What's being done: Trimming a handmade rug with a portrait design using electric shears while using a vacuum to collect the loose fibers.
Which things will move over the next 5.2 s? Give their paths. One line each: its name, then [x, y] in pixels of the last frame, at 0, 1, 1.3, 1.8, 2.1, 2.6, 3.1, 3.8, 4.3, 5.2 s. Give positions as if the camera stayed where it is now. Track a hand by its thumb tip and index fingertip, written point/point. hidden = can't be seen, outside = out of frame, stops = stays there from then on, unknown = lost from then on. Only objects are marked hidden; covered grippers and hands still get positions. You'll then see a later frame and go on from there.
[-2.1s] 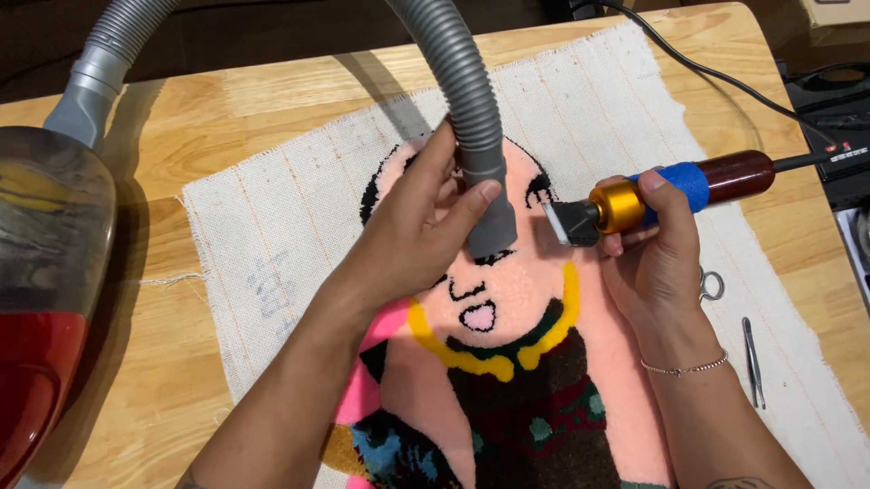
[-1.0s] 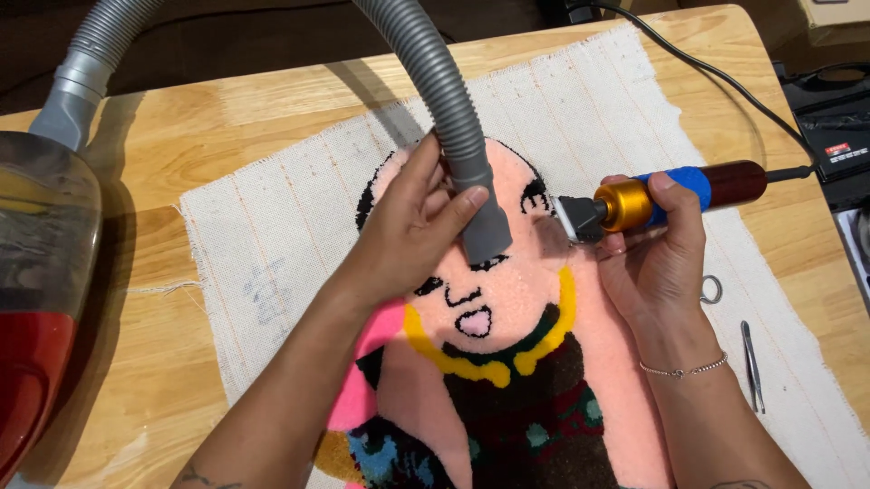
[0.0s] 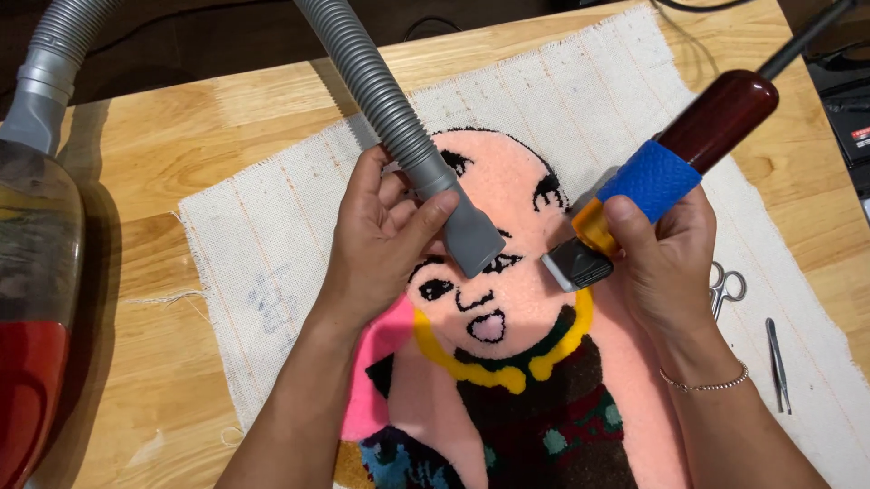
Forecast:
electric shears with maroon handle and blue grip: [658, 171] [624, 166] [621, 165] [630, 168] [623, 168] [615, 173] [625, 169] [613, 174] [622, 171] [605, 176]
gray ribbed vacuum hose with nozzle: [397, 125] [416, 124] stops
left hand: [450, 195]/[424, 148] [467, 201]/[439, 144] stops
right hand: [618, 198]/[632, 185] [587, 197]/[595, 183] [583, 194]/[593, 178] [588, 184]/[597, 172] [579, 187]/[593, 169] [570, 190]/[585, 183] [583, 185]/[598, 175] [565, 193]/[583, 182] [581, 186]/[593, 176] [561, 195]/[576, 184]

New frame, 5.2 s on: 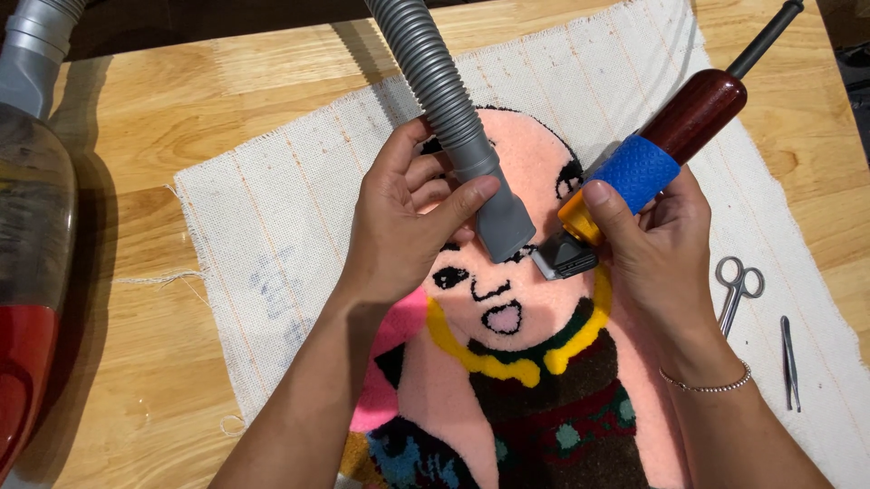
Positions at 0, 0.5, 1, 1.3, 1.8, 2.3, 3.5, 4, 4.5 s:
electric shears with maroon handle and blue grip: [640, 167] [651, 165] [642, 169] [648, 166] [639, 170] [644, 169] [666, 169] [645, 175] [639, 187]
left hand: [490, 184]/[458, 120] [491, 184]/[457, 120] [492, 184]/[458, 120] [488, 182]/[455, 119] [488, 181]/[454, 119] [487, 179]/[455, 122] [481, 177]/[451, 120] [470, 175]/[450, 119] [466, 173]/[445, 113]
right hand: [592, 185]/[607, 174] [602, 180]/[620, 172] [588, 187]/[605, 176] [601, 183]/[611, 180] [588, 190]/[607, 176] [596, 188]/[612, 176] [625, 180]/[633, 175] [583, 203]/[616, 174] [581, 210]/[607, 194]

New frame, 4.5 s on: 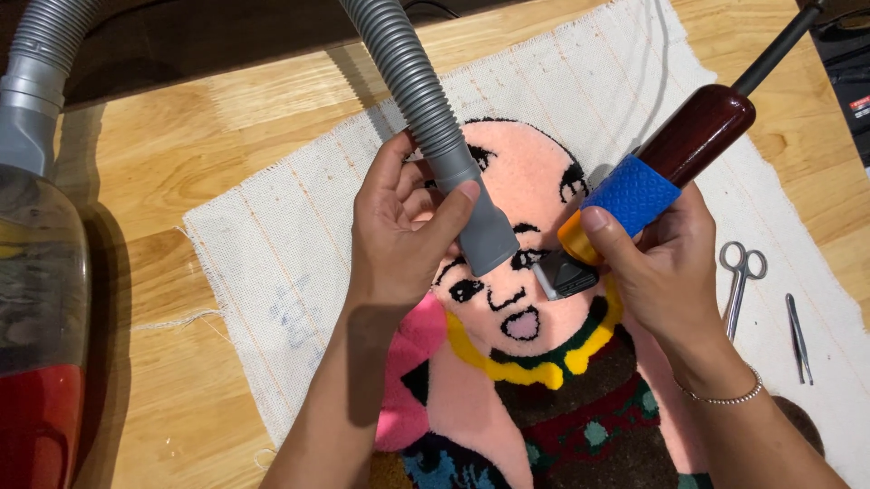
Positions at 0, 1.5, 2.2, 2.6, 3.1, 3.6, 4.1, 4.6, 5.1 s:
electric shears with maroon handle and blue grip: [644, 183] [658, 227] [658, 229] [656, 232] [662, 229] [654, 227] [667, 223] [649, 222] [657, 222]
gray ribbed vacuum hose with nozzle: [430, 118] [444, 117] stops
left hand: [473, 189]/[444, 130] [489, 196]/[458, 132] stops
right hand: [589, 212]/[612, 193] [600, 241]/[639, 222] [599, 233]/[634, 228] [601, 235]/[628, 234] [610, 230]/[645, 222] [603, 230]/[628, 228] [617, 224]/[640, 227] [599, 226]/[624, 221] [608, 225]/[641, 215]

